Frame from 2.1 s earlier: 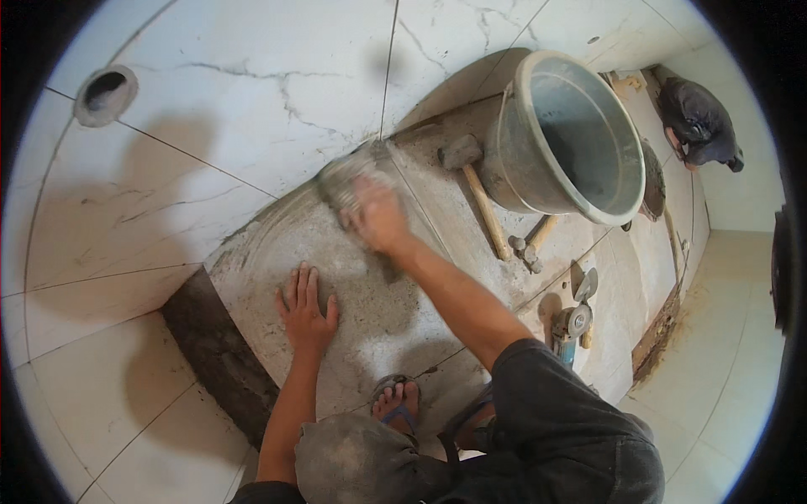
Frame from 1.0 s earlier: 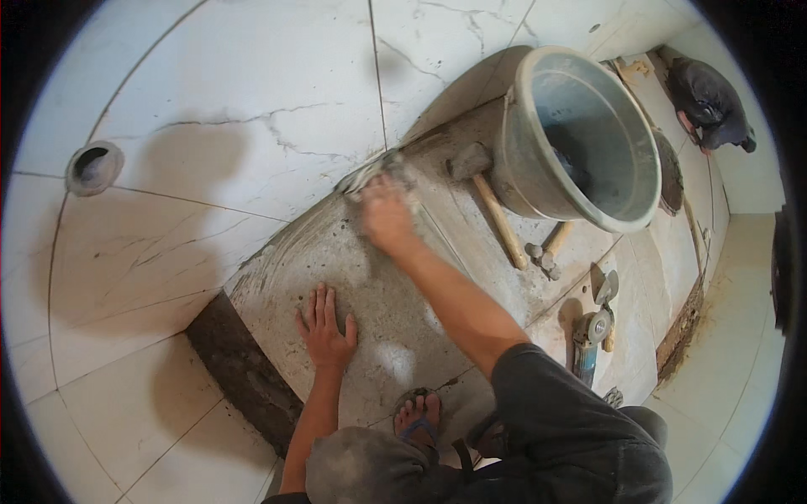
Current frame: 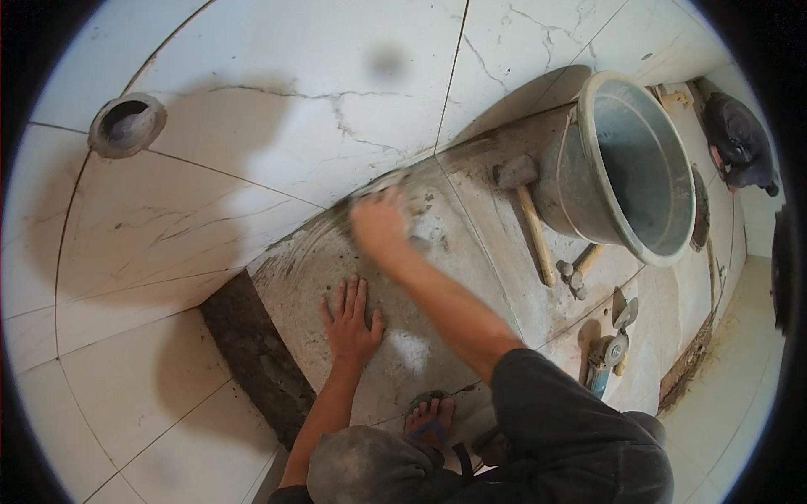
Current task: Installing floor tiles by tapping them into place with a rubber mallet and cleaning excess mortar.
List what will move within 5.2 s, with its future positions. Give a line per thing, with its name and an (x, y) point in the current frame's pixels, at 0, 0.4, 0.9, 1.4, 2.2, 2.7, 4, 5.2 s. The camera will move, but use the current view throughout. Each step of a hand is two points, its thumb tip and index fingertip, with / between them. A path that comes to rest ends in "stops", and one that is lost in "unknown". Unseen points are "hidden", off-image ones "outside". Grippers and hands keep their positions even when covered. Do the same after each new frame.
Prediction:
mortar-stained wiping rag: (382, 202) (302, 251) (424, 186) (220, 295) (311, 246) (369, 217) (505, 350) (401, 315)
left hand: (375, 313)/(362, 282) (369, 313)/(353, 284) (385, 312)/(371, 282) (387, 309)/(373, 278) (385, 320)/(371, 292) (372, 312)/(361, 282) (359, 305)/(341, 283) (335, 324)/(324, 303)
right hand: (365, 214)/(369, 200) (324, 235)/(318, 218) (417, 203)/(424, 170) (231, 298)/(226, 282) (318, 266)/(305, 238) (400, 214)/(365, 202) (525, 365)/(513, 337) (429, 324)/(405, 301)

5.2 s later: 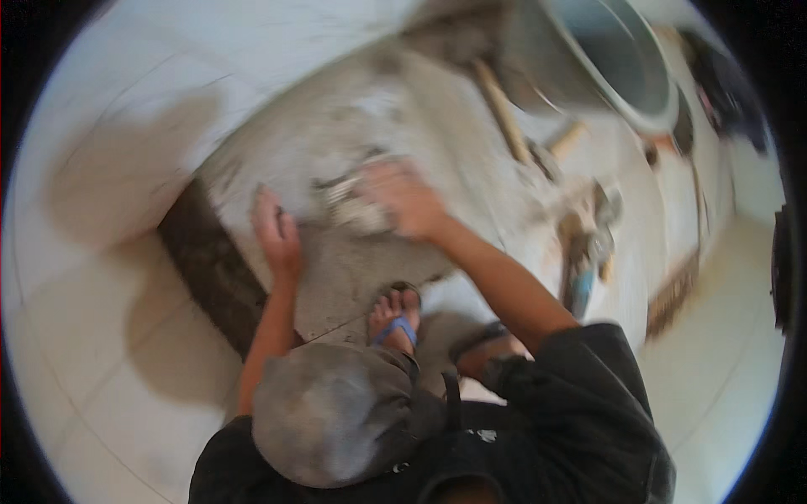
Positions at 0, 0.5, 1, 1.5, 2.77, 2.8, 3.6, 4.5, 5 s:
mortar-stained wiping rag: (357, 202) (292, 137) (315, 97) (313, 310) (235, 259) (247, 235) (395, 58) (436, 148) (543, 180)
left hand: (286, 216)/(274, 194) (345, 271)/(328, 246) (402, 365)/(387, 344) (400, 372)/(381, 351) (383, 348)/(381, 332) (383, 349)/(382, 334) (343, 277)/(327, 250) (341, 272)/(322, 243) (328, 349)/(313, 342)
right hand: (388, 212)/(361, 184) (313, 159)/(297, 118) (343, 103)/(315, 76) (324, 288)/(297, 299) (272, 271)/(241, 255) (284, 239)/(249, 223) (421, 72)/(404, 47) (460, 139)/(435, 126) (547, 179)/(539, 173)

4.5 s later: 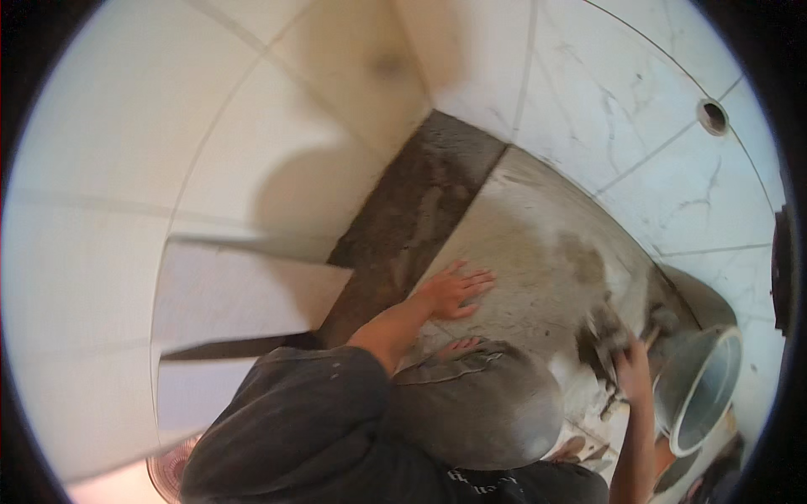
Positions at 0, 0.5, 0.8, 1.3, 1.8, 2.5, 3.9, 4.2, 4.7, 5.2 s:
mortar-stained wiping rag: (605, 338) (599, 412) hidden hidden hidden hidden hidden hidden hidden hidden
narrow beige-grey cut tile: (246, 292) (246, 292) (246, 292) (246, 292) (246, 292) (252, 274) (362, 280) (348, 278) (277, 289) (253, 292)
left hand: (475, 304)/(493, 280) (394, 317)/(393, 300) (343, 363)/(341, 364) (331, 378)/(329, 379) (247, 304)/(232, 310) (265, 322)/(274, 320) (356, 316)/(342, 296) (330, 328)/(325, 314) (285, 333)/(282, 332) (272, 330)/(271, 335)
right hand: (617, 350)/(618, 330) (601, 413)/(602, 406) (553, 339)/(552, 324) (555, 338)/(556, 325) (581, 373)/(586, 353) (550, 334)/(550, 316) (400, 223)/(388, 203) (361, 217)/(361, 215) (304, 255)/(313, 230) (291, 295)/(298, 250)

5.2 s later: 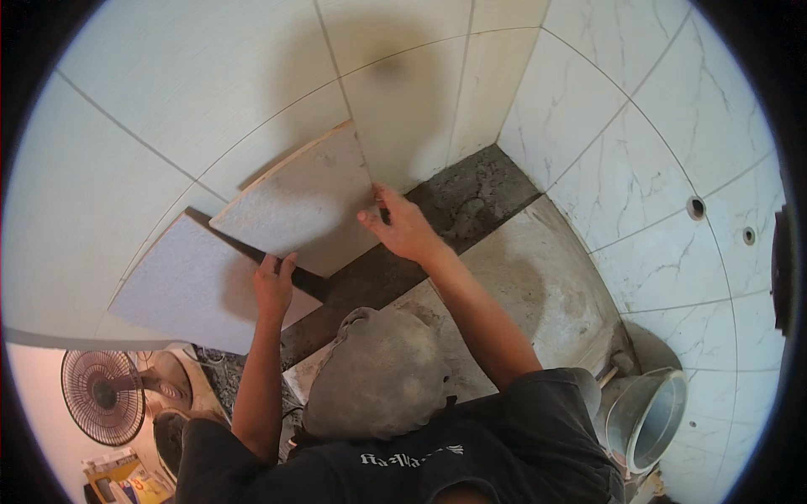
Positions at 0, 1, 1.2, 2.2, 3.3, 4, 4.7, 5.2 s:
narrow beige-grey cut tile: (306, 204) (311, 215) (310, 211) (316, 230) (620, 124) (733, 299) (744, 270) (744, 255)
wide light grey tile: (195, 287) (195, 287) (195, 287) (211, 286) (228, 301) (468, 114) hidden hidden
left hand: (290, 257)/(282, 263) (291, 264)/(282, 262) (285, 258)/(274, 257) (161, 268)/(139, 249) (179, 299)/(152, 303) (490, 49)/(441, 35) (486, 49)/(468, 36) (469, 44)/(471, 25)
right hand: (360, 217)/(374, 185) (366, 202)/(372, 183) (373, 182)/(372, 174) (349, 218)/(361, 187) (672, 163)/(679, 165) unknown

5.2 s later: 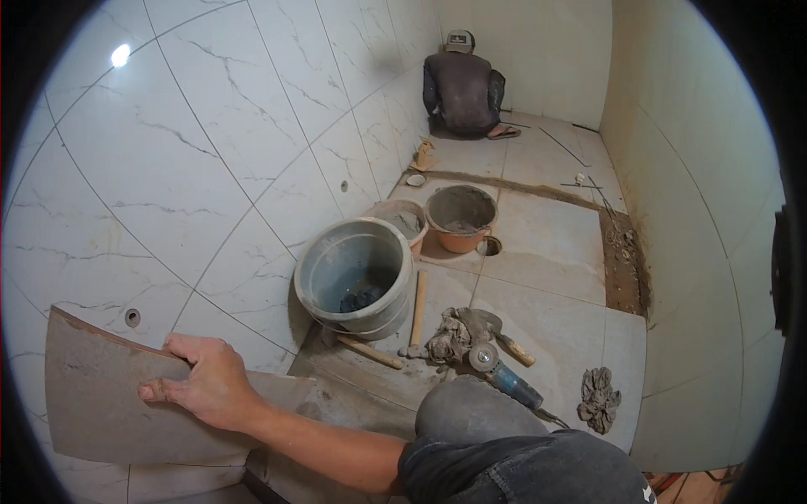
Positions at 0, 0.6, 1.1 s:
narrow beige-grey cut tile: (132, 397) (127, 414) (115, 368)
right hand: (147, 392)/(164, 366) (139, 401)/(160, 374) (156, 332)/(152, 336)

